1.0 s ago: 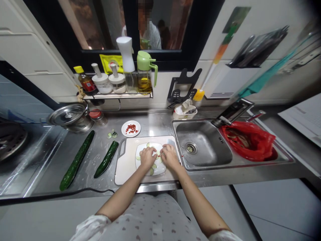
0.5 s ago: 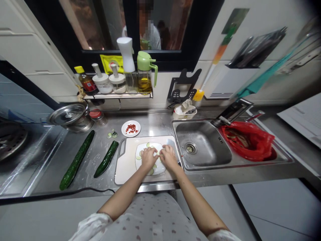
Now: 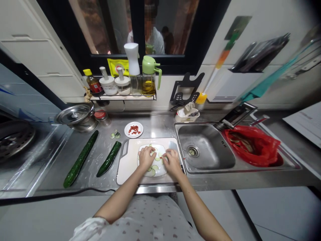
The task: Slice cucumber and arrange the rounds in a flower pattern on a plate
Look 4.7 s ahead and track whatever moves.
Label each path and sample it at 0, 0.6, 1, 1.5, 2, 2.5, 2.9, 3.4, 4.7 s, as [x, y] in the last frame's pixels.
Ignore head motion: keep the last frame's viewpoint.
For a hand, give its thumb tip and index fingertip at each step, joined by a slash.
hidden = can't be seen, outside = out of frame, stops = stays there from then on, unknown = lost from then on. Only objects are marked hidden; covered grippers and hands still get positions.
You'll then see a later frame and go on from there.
small red chili piece: hidden hidden hidden hidden [133, 130] [142, 136] [152, 150] [151, 155] [150, 167]
left hand: [155, 152]/[155, 151] [131, 134]/[131, 133] [131, 131]/[134, 130] [132, 131]/[134, 131] [134, 130]/[133, 129] [142, 136]/[142, 136] [149, 149]/[148, 149] [151, 156]/[149, 155] [148, 166]/[148, 165]
right hand: [164, 157]/[163, 157] [167, 159]/[165, 160] [168, 160]/[166, 160] [168, 161]/[166, 161] [166, 160]/[165, 160] [162, 156]/[159, 156] [155, 151]/[154, 152] [152, 154]/[152, 155] [153, 166]/[152, 168]

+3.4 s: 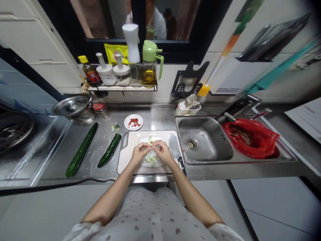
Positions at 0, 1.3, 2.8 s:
small red chili piece: [151, 147] [150, 159] [151, 158]
left hand: [151, 148]/[150, 147] [148, 157]/[148, 157] [150, 158]/[149, 158]
right hand: [153, 146]/[152, 147] [153, 158]/[153, 159] [154, 158]/[153, 159]

